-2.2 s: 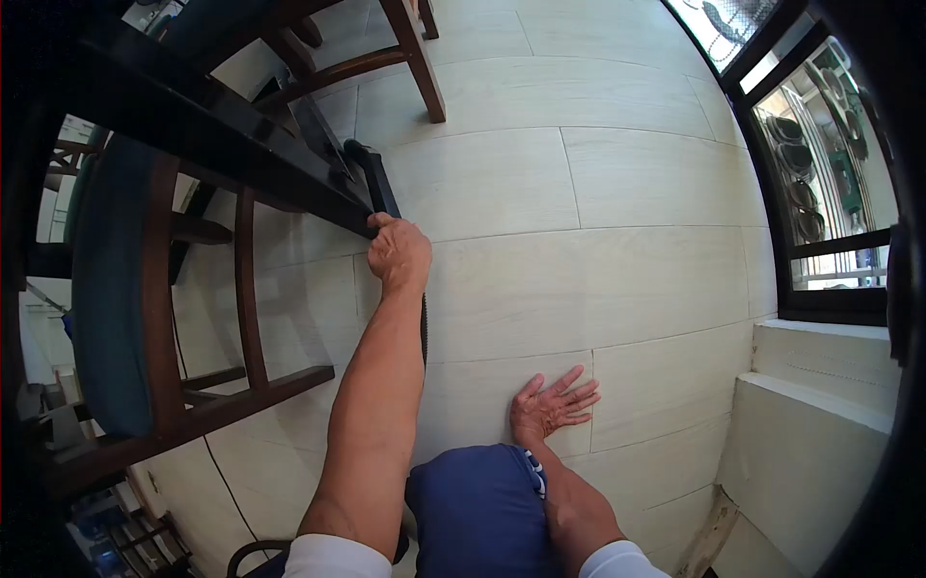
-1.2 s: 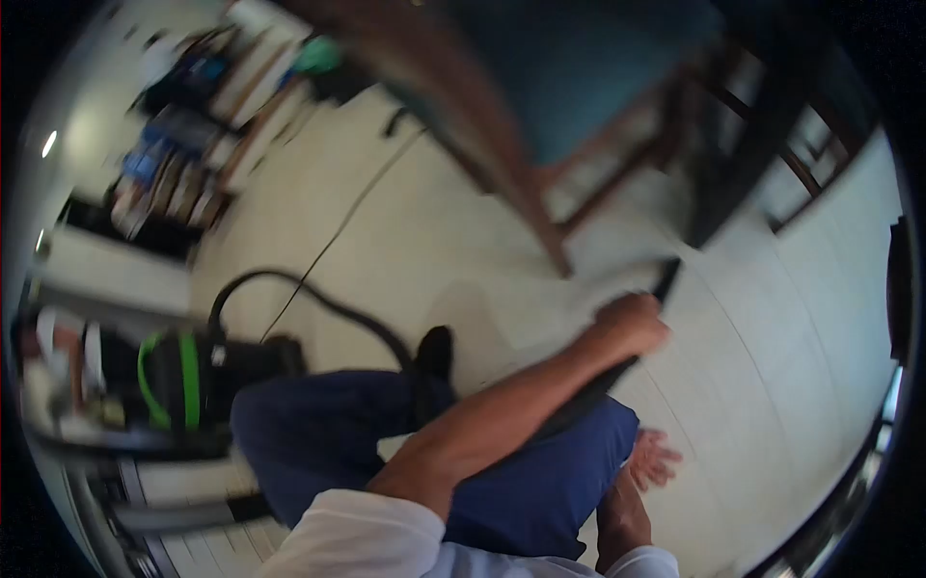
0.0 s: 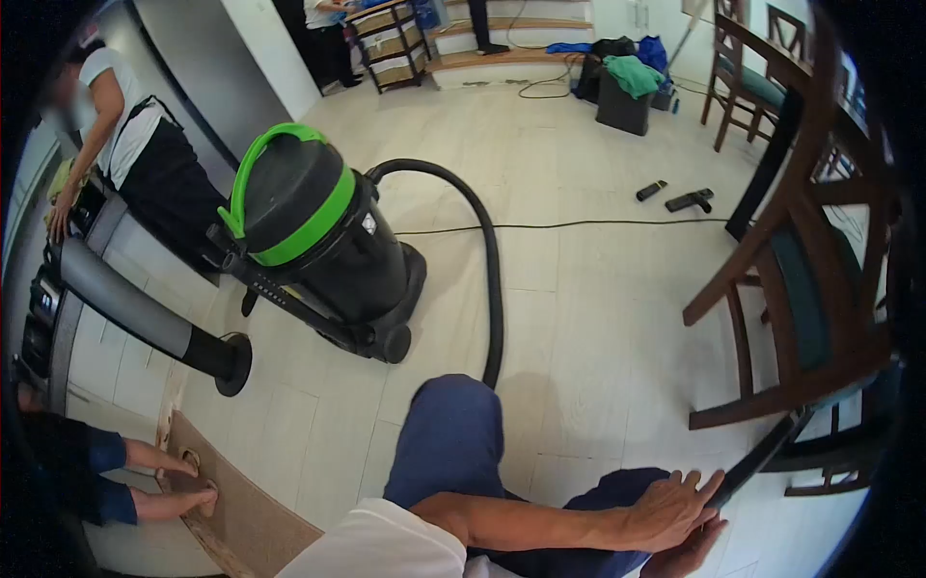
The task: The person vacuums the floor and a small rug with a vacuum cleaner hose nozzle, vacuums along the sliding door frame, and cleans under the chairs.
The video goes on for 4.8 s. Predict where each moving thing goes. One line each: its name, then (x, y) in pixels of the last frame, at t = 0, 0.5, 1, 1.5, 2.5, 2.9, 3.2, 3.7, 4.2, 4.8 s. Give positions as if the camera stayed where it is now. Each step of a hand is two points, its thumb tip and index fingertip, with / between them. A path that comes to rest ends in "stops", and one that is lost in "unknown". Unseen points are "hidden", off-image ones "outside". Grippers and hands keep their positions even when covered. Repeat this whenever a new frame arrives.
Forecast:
black vacuum hose with nozzle handle: (744, 471) (728, 472) (650, 412) hidden hidden outside outside (609, 2) (656, 66) (679, 125)
black and green canister vacuum cleaner: (321, 238) (327, 241) (323, 242) (321, 260) (460, 172) stops
left hand: (705, 515)/(712, 476) (277, 141)/(243, 134) (254, 177)/(246, 174) (260, 191)/(250, 184) outside outside outside outside/(568, 3) (593, 47)/(598, 52) (621, 95)/(623, 99)
right hand: (721, 523)/(710, 494) (719, 506)/(691, 501) (639, 444)/(619, 464) unknown

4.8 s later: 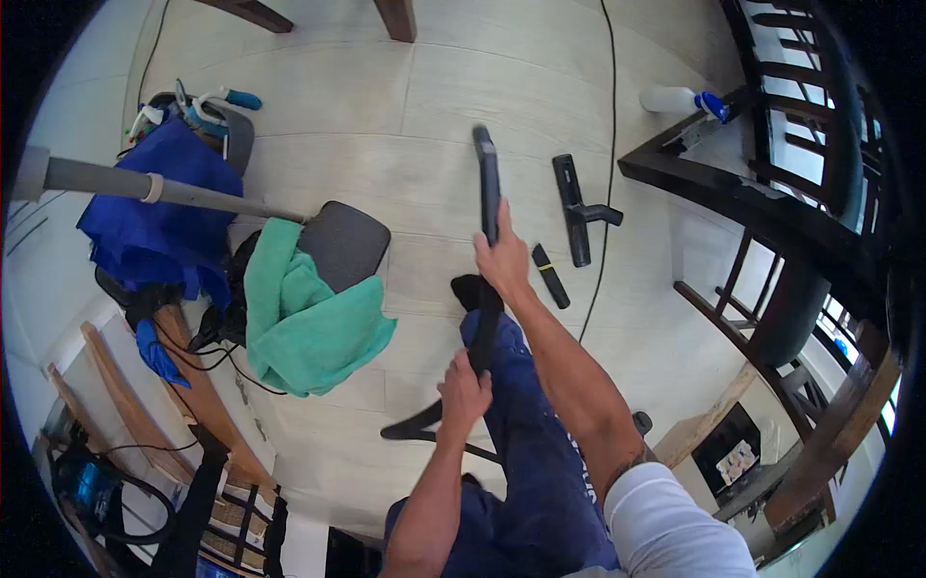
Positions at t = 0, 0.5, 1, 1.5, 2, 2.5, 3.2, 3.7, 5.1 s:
black vacuum hose with nozzle handle: (491, 210) (570, 223) (536, 330) (562, 274) (540, 270) (495, 288) (475, 242) (594, 223) (583, 159)
wide black vacuum floor head: (574, 211) (574, 211) (574, 211) (574, 211) (574, 211) (597, 209) (345, 144) stops
small black vacuum brush tool with yellow band: (550, 276) (550, 276) (550, 276) (550, 276) (558, 291) (608, 217) (400, 196) stops
left hand: (487, 377)/(463, 355) (490, 358)/(482, 331) (487, 436)/(474, 410) (549, 333)/(534, 287) (516, 321)/(499, 290) (489, 353)/(461, 331) (460, 341)/(435, 315) (574, 283)/(554, 266) (580, 220)/(555, 209)
right hand: (479, 243)/(509, 205) (552, 244)/(585, 226) (512, 349)/(541, 334) (542, 292)/(567, 278) (551, 304)/(567, 291) (605, 226)/(613, 204) (438, 220)/(440, 182) (604, 218)/(590, 221) (580, 160)/(584, 160)

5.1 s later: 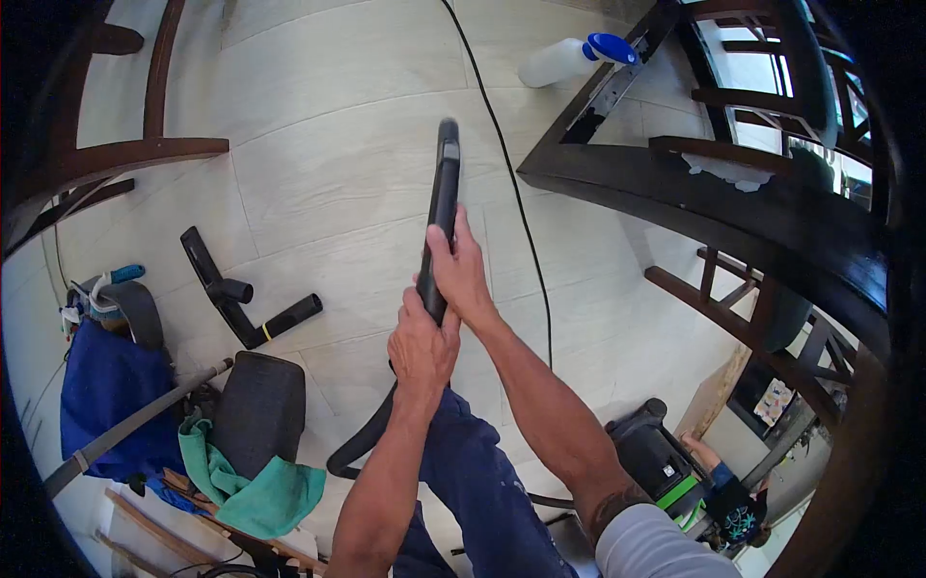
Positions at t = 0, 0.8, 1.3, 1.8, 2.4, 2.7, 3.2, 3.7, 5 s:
black vacuum hose with nozzle handle: (441, 214) (415, 136) (313, 266) (288, 307) (366, 549) (315, 550) (247, 514) (300, 542) outside
left hand: (458, 303)/(424, 297) (438, 192)/(404, 207) (348, 336)/(325, 343) (339, 368)/(322, 377) outside outside (313, 541)/(308, 543) outside outside
right hand: (434, 220)/(451, 206) (451, 116)/(434, 121) (457, 209)/(489, 188) (305, 371)/(302, 342) (374, 558)/(379, 549) (327, 559)/(324, 544) (258, 515)/(255, 506) (315, 555)/(305, 542) outside

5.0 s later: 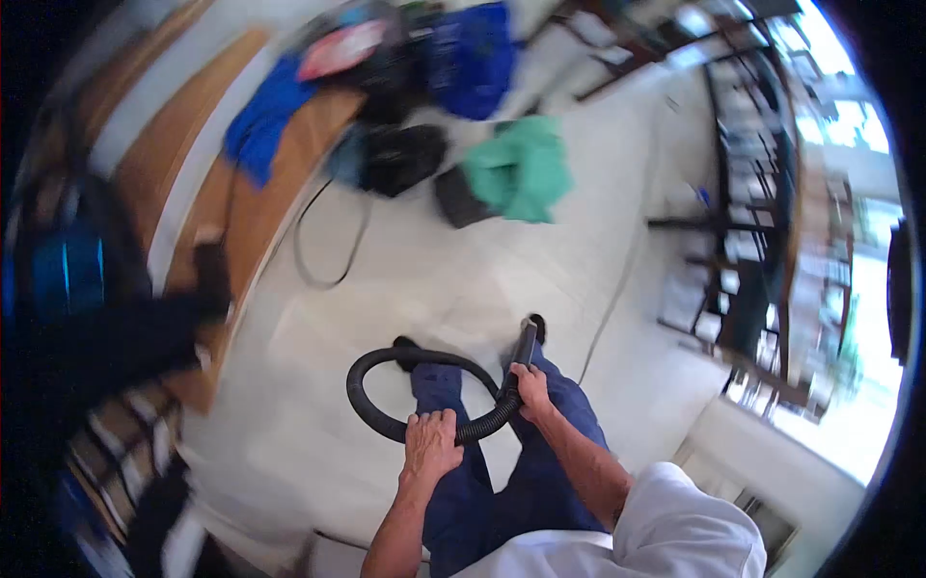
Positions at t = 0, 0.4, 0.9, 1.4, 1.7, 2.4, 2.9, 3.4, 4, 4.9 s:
black vacuum hose with nozzle handle: (521, 358) (634, 455) (682, 495) (710, 512) (717, 510) (722, 499) (711, 505) (716, 507) (697, 533) (656, 547)
black and green canister vacuum cleaner: (593, 498) (593, 498) (593, 498) (593, 498) (593, 498) (613, 521) (615, 529) (608, 528) (677, 567) hidden
left hand: (458, 443)/(447, 426) (586, 473)/(601, 456) (697, 480)/(700, 472) (727, 496)/(730, 487) (735, 493)/(735, 486) (744, 487)/(745, 482) (736, 493)/(735, 491) (736, 497)/(736, 496) (716, 518)/(716, 516) (667, 541)/(668, 540)
right hand: (513, 364)/(512, 369) (619, 451)/(608, 450) (695, 493)/(676, 489) (725, 502)/(706, 506) (737, 505)/(723, 506) (641, 544)/(630, 551) (614, 553)/(608, 550) (583, 545)/(576, 539) (682, 544)/(677, 538) (653, 550)/(651, 545)

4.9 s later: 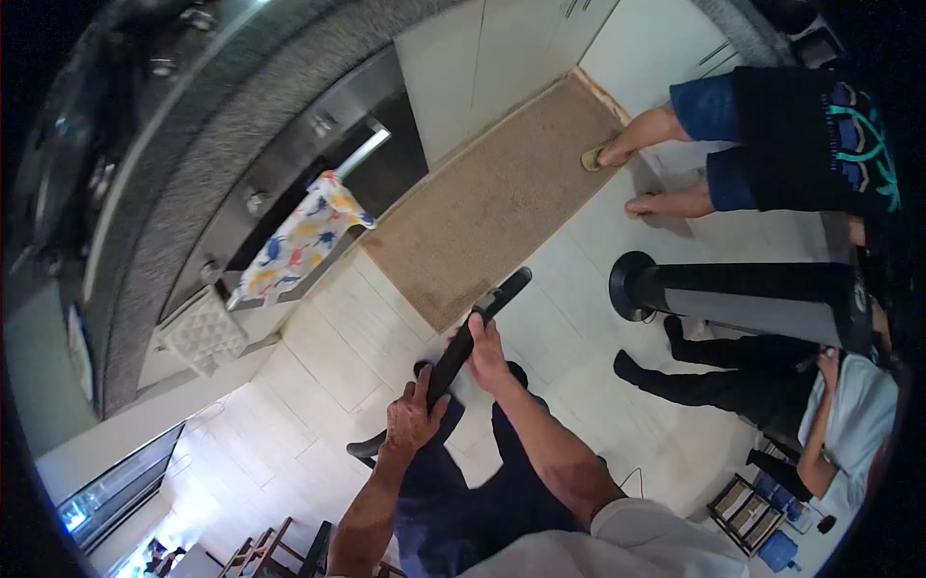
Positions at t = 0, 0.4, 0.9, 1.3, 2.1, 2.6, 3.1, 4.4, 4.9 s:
black vacuum hose with nozzle handle: (466, 335) (459, 250) (467, 240) (367, 319) (373, 249) (437, 210) (421, 247) (447, 256) (463, 271)
left hand: (448, 399)/(426, 366) (447, 280)/(445, 256) (462, 260)/(454, 242) (360, 348)/(356, 320) (364, 273)/(362, 249) (429, 229)/(430, 206) (410, 276)/(409, 250) (435, 284)/(433, 259) (449, 301)/(450, 274)
right hand: (474, 314)/(470, 319) (505, 265)/(516, 249) (506, 231)/(515, 208) (506, 231)/(517, 207) (474, 239)/(481, 203) (474, 239)/(480, 204) (474, 239)/(480, 204) (480, 243)/(480, 205) (511, 253)/(516, 212)

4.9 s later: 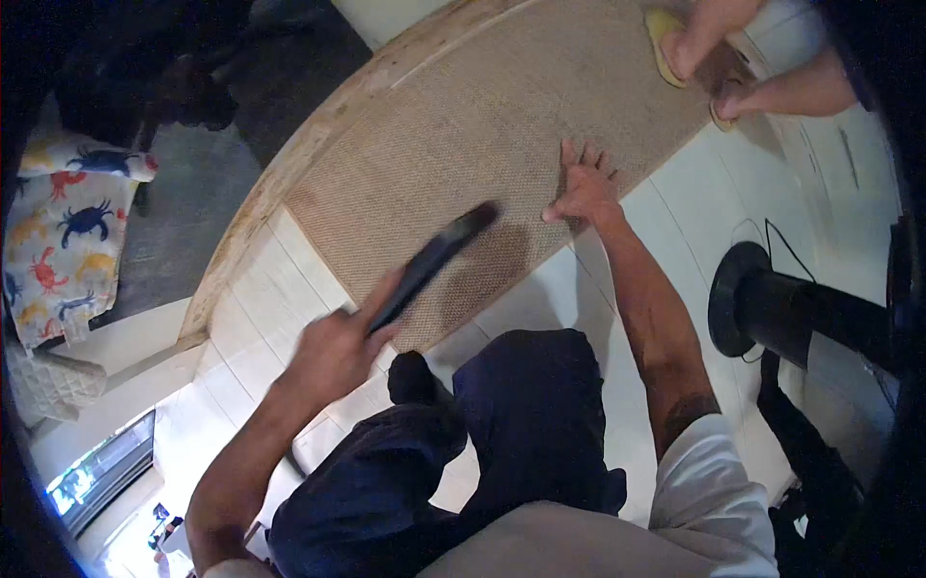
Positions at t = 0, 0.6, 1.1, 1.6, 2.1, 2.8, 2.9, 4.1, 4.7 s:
black vacuum hose with nozzle handle: (427, 264) (345, 367) (397, 297) (292, 388) (365, 381) (313, 358) (268, 371) (316, 180) (297, 255)
left hand: (386, 337)/(390, 271) (317, 425)/(317, 372) (357, 368)/(365, 304) (273, 443)/(267, 396) (336, 431)/(340, 382) (293, 408)/(289, 364) (261, 422)/(249, 380) (297, 234)/(289, 186) (268, 337)/(264, 274)
right hand: (552, 220)/(565, 139) (562, 227)/(572, 144) (579, 228)/(574, 151) (584, 230)/(572, 150) unknown

